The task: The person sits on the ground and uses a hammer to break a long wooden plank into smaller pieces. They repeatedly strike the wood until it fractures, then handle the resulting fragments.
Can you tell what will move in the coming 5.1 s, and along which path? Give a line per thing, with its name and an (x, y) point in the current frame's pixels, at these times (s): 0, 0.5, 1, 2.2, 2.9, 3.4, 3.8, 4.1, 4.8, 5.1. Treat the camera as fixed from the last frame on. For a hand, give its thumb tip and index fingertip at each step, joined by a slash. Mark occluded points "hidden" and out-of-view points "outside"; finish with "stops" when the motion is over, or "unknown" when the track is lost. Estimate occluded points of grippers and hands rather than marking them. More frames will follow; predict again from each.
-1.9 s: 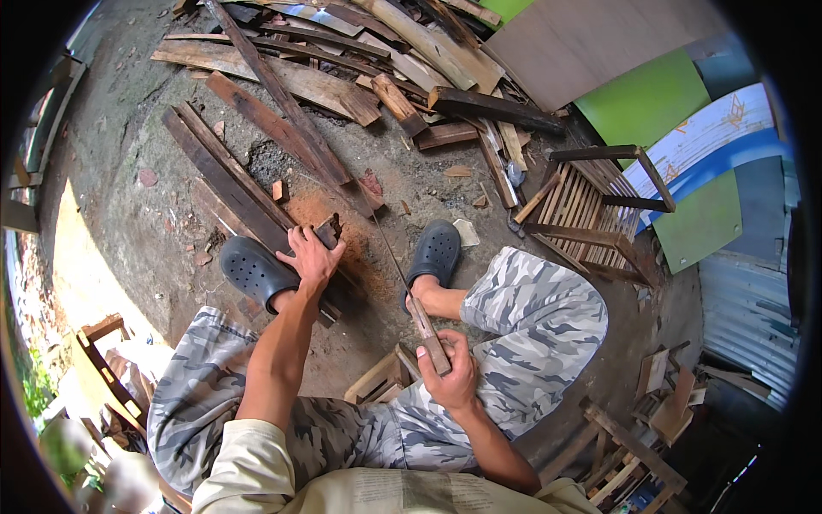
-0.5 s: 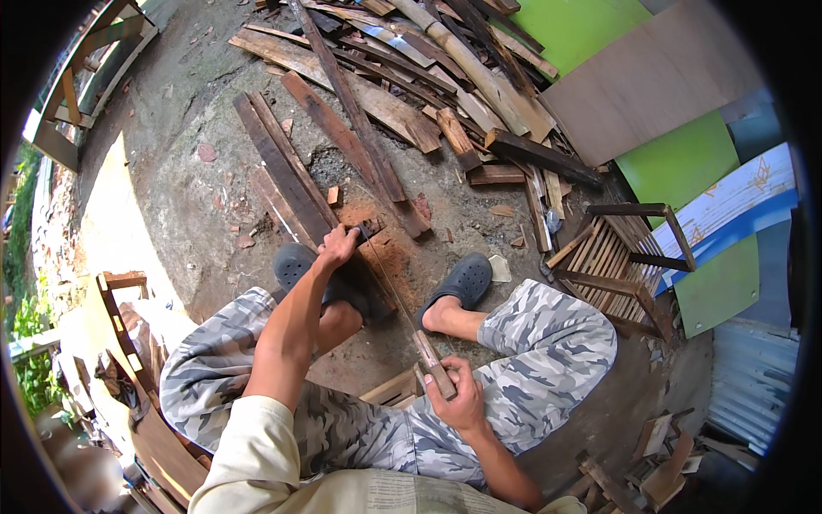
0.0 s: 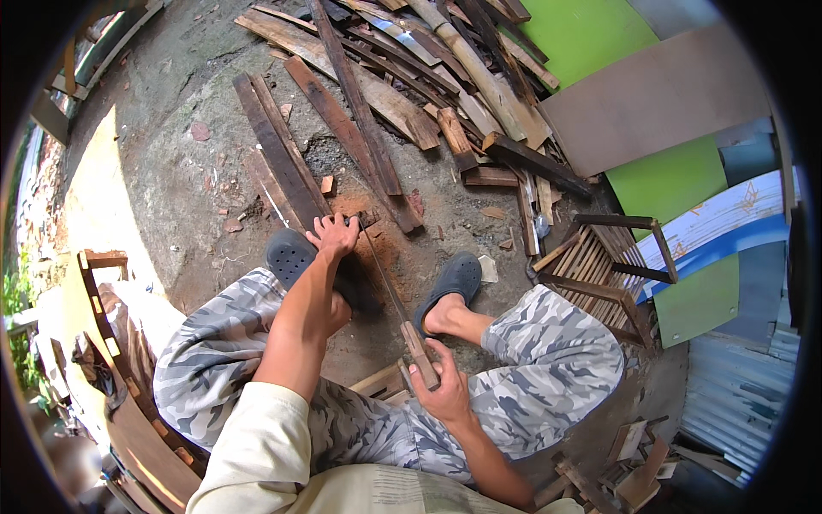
hand saw with wooden handle: (402, 319) (399, 310) (401, 305) (381, 261) (371, 242) (364, 230) (389, 285) (375, 243) (376, 243) (387, 259)
left hand: (354, 219)/(339, 218) (353, 222)/(338, 221) (352, 222)/(338, 222) (352, 226)/(335, 227) (352, 225)/(334, 226) (360, 235)/(336, 224) (361, 252)/(339, 222) (346, 234)/(344, 219) (352, 255)/(345, 227) (354, 258)/(343, 228)
right hand: (414, 370)/(428, 344) (411, 360)/(419, 329) (416, 355)/(422, 324) (398, 301)/(401, 270) (381, 282)/(387, 249) (376, 268)/(381, 238) (405, 334)/(407, 298) (389, 282)/(392, 249) (392, 285)/(393, 252) (407, 304)/(406, 267)

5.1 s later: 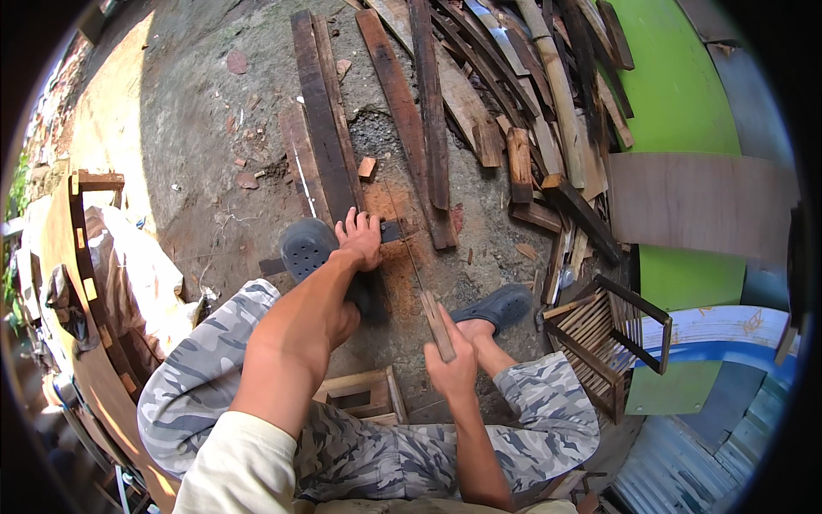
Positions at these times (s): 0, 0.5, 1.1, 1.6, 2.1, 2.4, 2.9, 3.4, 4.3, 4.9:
hand saw with wooden handle: (424, 288) (432, 323) (429, 311) (434, 332) (433, 334) (402, 224) (408, 234) (409, 258) (425, 327) (430, 334)
right hand: (431, 342)/(442, 303) (440, 379)/(451, 338) (441, 367)/(448, 327) (440, 382)/(449, 343) (440, 381)/(449, 340) (403, 261)/(417, 228) (410, 275)/(421, 245) (415, 305)/(426, 270) (427, 374)/(439, 337) (436, 384)/(445, 347)

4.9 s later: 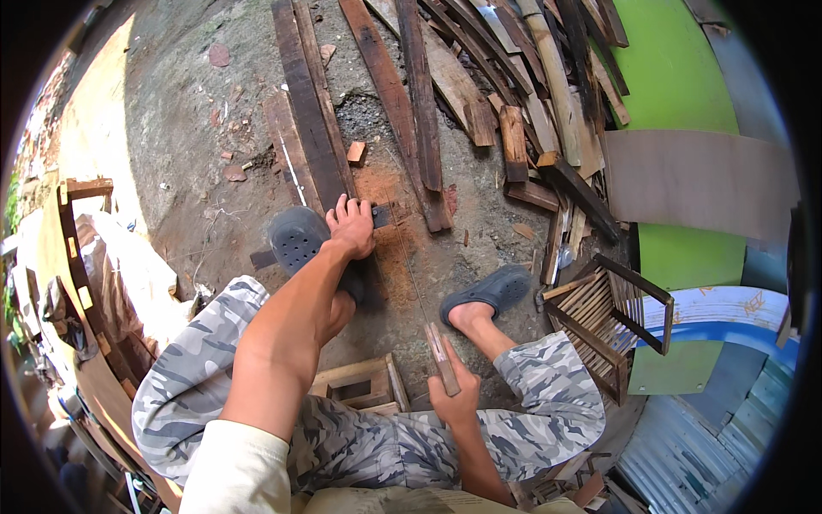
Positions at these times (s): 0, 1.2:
right hand: (436, 372)/(443, 333) (417, 361)/(432, 323)

